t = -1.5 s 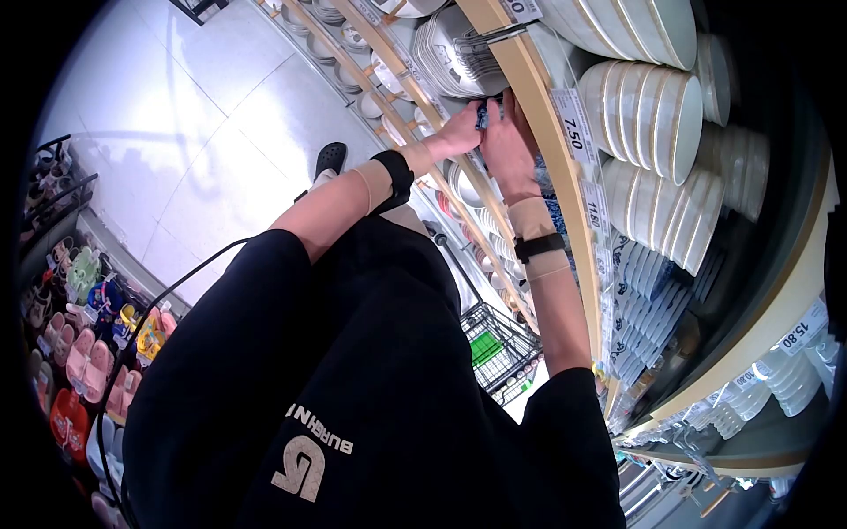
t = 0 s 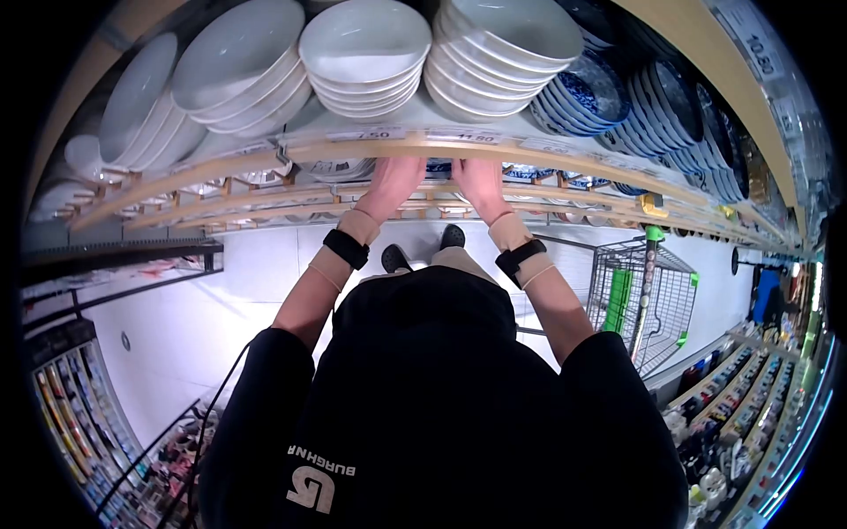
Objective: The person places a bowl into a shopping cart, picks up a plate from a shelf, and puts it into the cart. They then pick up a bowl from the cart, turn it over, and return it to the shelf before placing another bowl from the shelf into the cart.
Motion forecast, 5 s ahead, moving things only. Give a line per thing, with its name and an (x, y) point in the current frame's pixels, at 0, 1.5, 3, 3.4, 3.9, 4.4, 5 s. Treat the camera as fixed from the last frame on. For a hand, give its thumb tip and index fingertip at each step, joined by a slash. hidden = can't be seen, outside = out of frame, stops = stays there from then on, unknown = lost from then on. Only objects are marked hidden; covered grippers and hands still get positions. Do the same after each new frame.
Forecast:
left hand: (423, 155)/(420, 149) (405, 163)/(399, 142) (396, 174)/(395, 161) (394, 169)/(391, 158) (399, 172)/(396, 165) (398, 168)/(397, 159) (412, 158)/(408, 153)
right hand: (454, 155)/(457, 150) (476, 170)/(490, 156) (476, 170)/(475, 163) (472, 169)/(467, 161) (470, 166)/(464, 159) (476, 166)/(471, 160) (471, 159)/(471, 156)

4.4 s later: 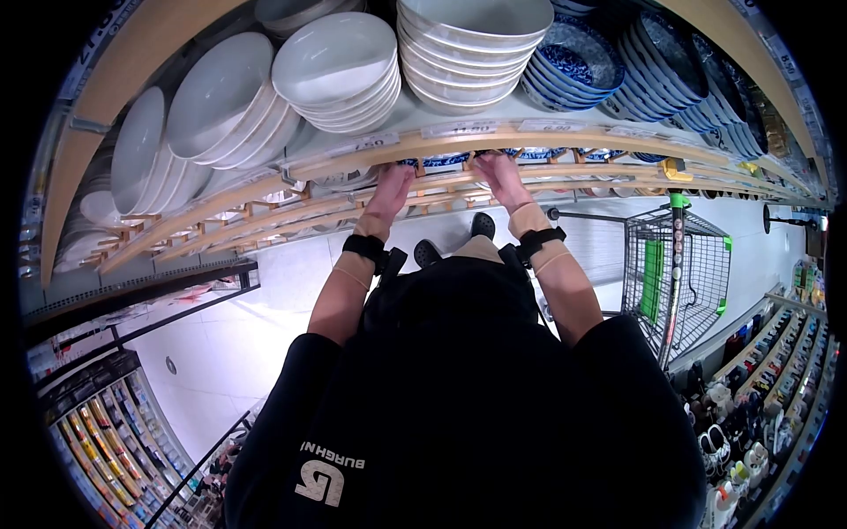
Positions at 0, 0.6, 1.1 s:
left hand: (409, 168)/(407, 159) (418, 157)/(414, 153) (434, 152)/(432, 144)
right hand: (486, 154)/(481, 149) (477, 149)/(478, 146) (455, 149)/(457, 143)

